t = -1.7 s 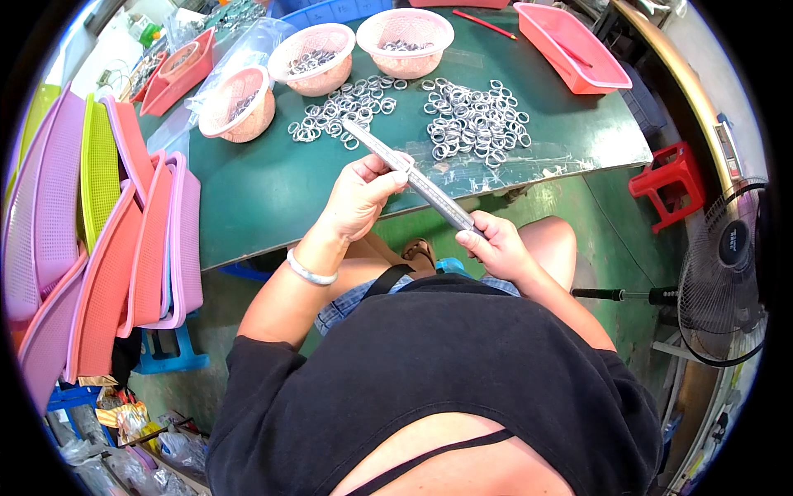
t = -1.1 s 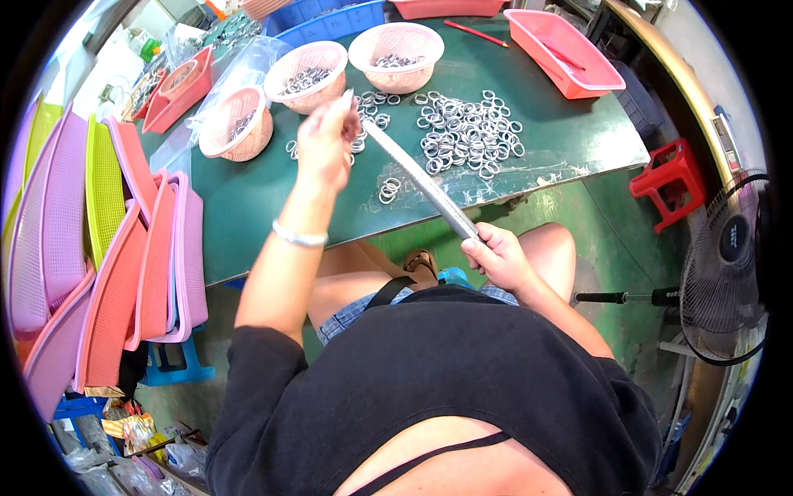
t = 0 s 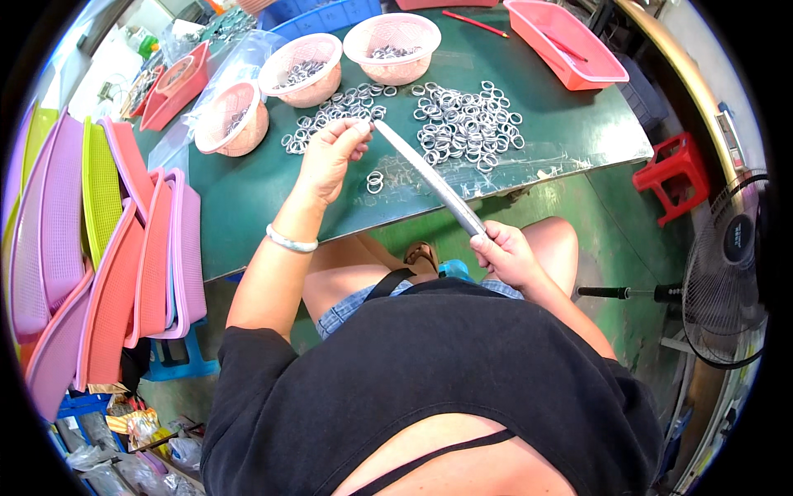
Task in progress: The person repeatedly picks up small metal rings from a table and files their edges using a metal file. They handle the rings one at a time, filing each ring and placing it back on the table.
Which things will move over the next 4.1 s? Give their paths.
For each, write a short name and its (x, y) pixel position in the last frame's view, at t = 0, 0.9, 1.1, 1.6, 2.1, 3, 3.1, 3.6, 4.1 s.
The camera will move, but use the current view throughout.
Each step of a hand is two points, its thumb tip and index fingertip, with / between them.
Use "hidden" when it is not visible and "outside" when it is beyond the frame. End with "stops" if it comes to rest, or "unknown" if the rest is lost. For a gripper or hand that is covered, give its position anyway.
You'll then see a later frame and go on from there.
tapered metal rod (file / ring mandrel): (437, 182) (420, 183) (421, 181) (438, 175) (425, 184) (420, 187) (422, 185) (440, 175) (425, 187)
small silver metal ring: (369, 124) (401, 167) (343, 122) hidden hidden hidden hidden hidden hidden
small silver metal ring: (374, 179) (374, 179) (374, 179) (374, 179) (348, 125) (357, 139) (314, 101) hidden hidden
small silver metal ring: (374, 186) (374, 186) (374, 186) (374, 186) (374, 186) (374, 186) (374, 186) (374, 186) (348, 131)
left hand: (364, 128)/(370, 130) (395, 172)/(403, 159) (345, 122)/(351, 119) (373, 174)/(362, 158) (343, 125)/(347, 125) (359, 140)/(368, 137) (315, 99)/(320, 104) (379, 199)/(370, 177) (343, 136)/(348, 131)

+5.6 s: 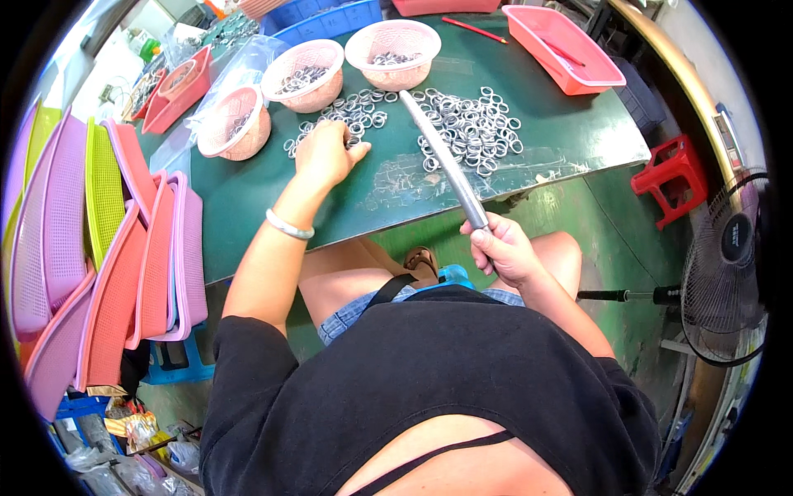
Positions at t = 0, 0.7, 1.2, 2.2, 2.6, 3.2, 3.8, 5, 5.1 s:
tapered metal rod (file / ring mandrel): (450, 167) (422, 185) (405, 178) (427, 110) (417, 110) (414, 108) (405, 140) (384, 165) (383, 166)
small silver metal ring: hidden (362, 130) (390, 167) hidden hidden hidden hidden hidden hidden
small silver metal ring: hidden hidden hidden hidden hidden (358, 133) (326, 111) (355, 145) (355, 146)
left hand: (360, 147)/(345, 142) (359, 131)/(349, 113) (383, 176)/(391, 155) (363, 53)/(358, 38) (360, 148)/(356, 133) (365, 137)/(352, 131) (320, 116)/(328, 110) (351, 156)/(358, 137) (351, 156)/(359, 139)
right hand: (474, 231)/(469, 236) (455, 238)/(458, 243) (442, 233)/(446, 229) (456, 173)/(444, 170) (447, 160)/(433, 157) (447, 160)/(433, 158) (421, 168)/(405, 166) (405, 208)/(412, 192) (406, 208)/(412, 190)

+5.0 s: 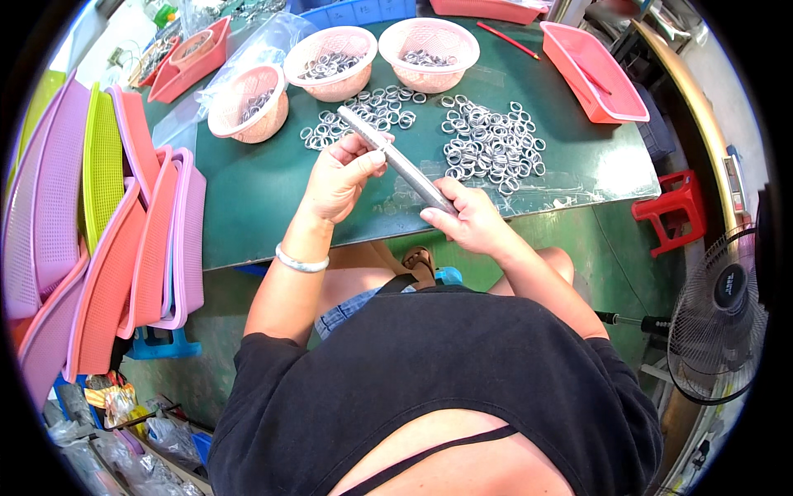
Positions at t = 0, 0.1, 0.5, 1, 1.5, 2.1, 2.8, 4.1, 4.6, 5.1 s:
tapered metal rod (file / ring mandrel): (408, 170) (407, 171) (405, 172) (427, 158) (414, 166) (410, 171) (426, 158) (426, 159) (418, 163) (407, 171)
small silver metal ring: (383, 146) (382, 147) (361, 134) hidden hidden hidden hidden hidden hidden hidden
small silver metal ring: hidden hidden hidden hidden (335, 103) (401, 159) (344, 52) hidden hidden hidden
small silver metal ring: hidden hidden hidden hidden hidden hidden hidden (383, 97) (405, 144) (392, 155)
left hand: (378, 158)/(386, 138) (377, 158)/(386, 140) (362, 141)/(370, 134) (343, 142)/(339, 132) (326, 108)/(329, 102) (397, 167)/(389, 120) (340, 49)/(329, 44) (383, 97)/(389, 91) (396, 146)/(408, 131) (381, 161)/(394, 148)
right hand: (425, 217)/(433, 201) (425, 217)/(432, 199) (423, 215)/(427, 200) (437, 199)/(436, 199) (428, 206)/(431, 205) (425, 215)/(435, 208) (437, 206)/(440, 202) (437, 201)/(439, 201) (432, 209)/(435, 201) (424, 217)/(433, 202)

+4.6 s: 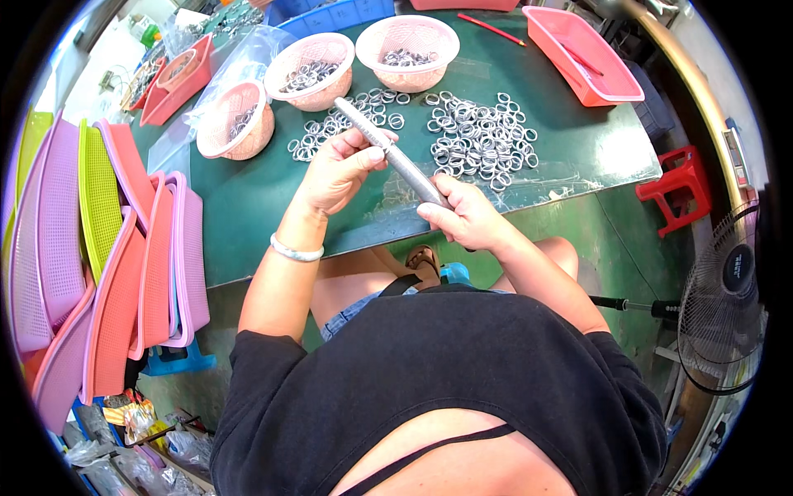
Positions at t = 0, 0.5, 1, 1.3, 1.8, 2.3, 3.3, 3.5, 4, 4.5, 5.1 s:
small silver metal ring: (388, 149) (376, 161) (373, 159) (383, 150) (386, 145) (351, 122) hidden hidden hidden hidden hidden
small silver metal ring: hidden hidden hidden hidden hidden hidden hidden hidden (362, 121) (387, 151) (388, 151)
left hand: (379, 153)/(390, 135) (365, 168)/(378, 154) (365, 165)/(376, 148) (374, 157)/(385, 138) (383, 154)/(393, 134) (348, 128)/(355, 116) (344, 120)/(334, 114) (368, 138)/(348, 133) (360, 122)/(369, 110) (377, 158)/(390, 141) (385, 159)/(393, 145)

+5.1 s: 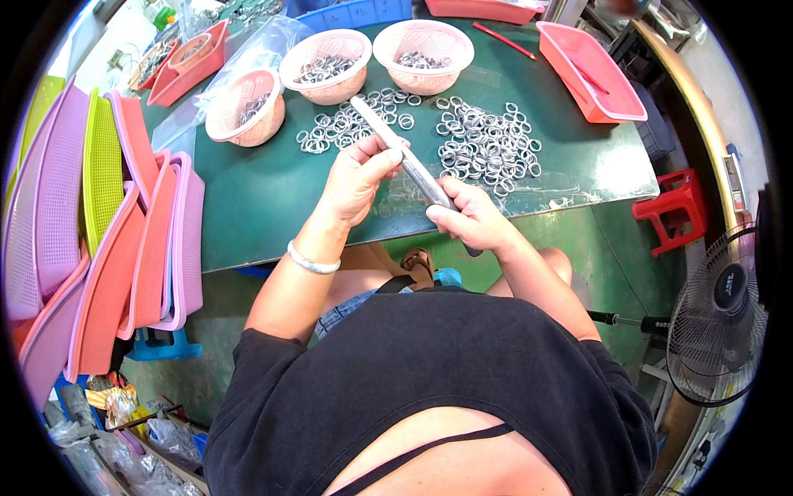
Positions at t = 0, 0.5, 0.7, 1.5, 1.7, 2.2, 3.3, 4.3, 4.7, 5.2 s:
small silver metal ring: hidden hidden hidden (357, 113) (389, 143) (391, 147) hidden hidden hidden hidden
small silver metal ring: (359, 162) (359, 162) (359, 162) (359, 162) (359, 162) (359, 162) (359, 162) (399, 157) (400, 155) hidden
left hand: (395, 155)/(404, 144) (337, 89)/(312, 64) (374, 151)/(353, 147) (357, 114)/(358, 111) (390, 152)/(392, 138) (384, 152)/(393, 135) (282, 106)/(269, 96) (396, 163)/(400, 150) (394, 162)/(399, 147) (338, 89)/(319, 78)

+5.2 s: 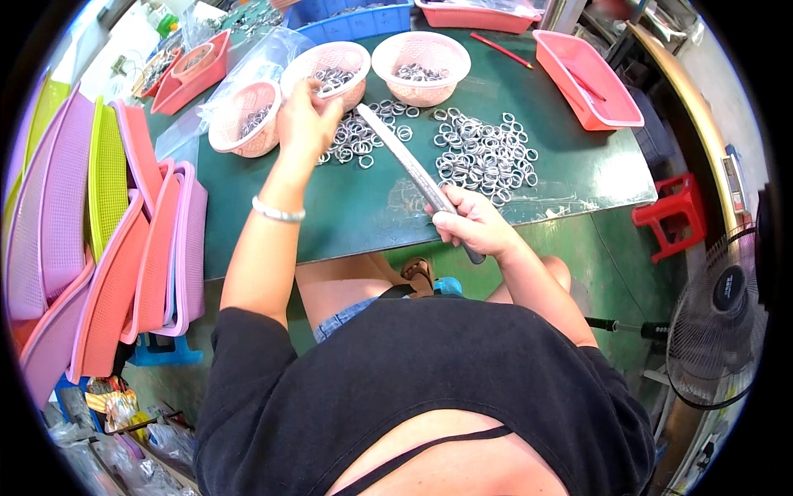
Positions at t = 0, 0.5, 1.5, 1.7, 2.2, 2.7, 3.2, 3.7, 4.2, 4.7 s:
tapered metal rod (file / ring mandrel): (424, 180) (421, 182) (416, 186) (419, 182) (441, 167) (438, 168) (425, 182) stops
small silver metal ring: (365, 161) (363, 142) (403, 174) (379, 139) hidden hidden hidden hidden hidden hidden
small silver metal ring: hidden hidden hidden hidden hidden hidden (366, 108) (402, 147) (398, 151) hidden
left hand: (337, 102)/(318, 91) (366, 144)/(360, 151) (397, 184)/(403, 166) (382, 146)/(390, 142) (402, 89)/(394, 69) (392, 112)/(393, 109) (361, 110)/(377, 100) (391, 150)/(406, 136) (386, 148)/(399, 140) (287, 112)/(267, 98)

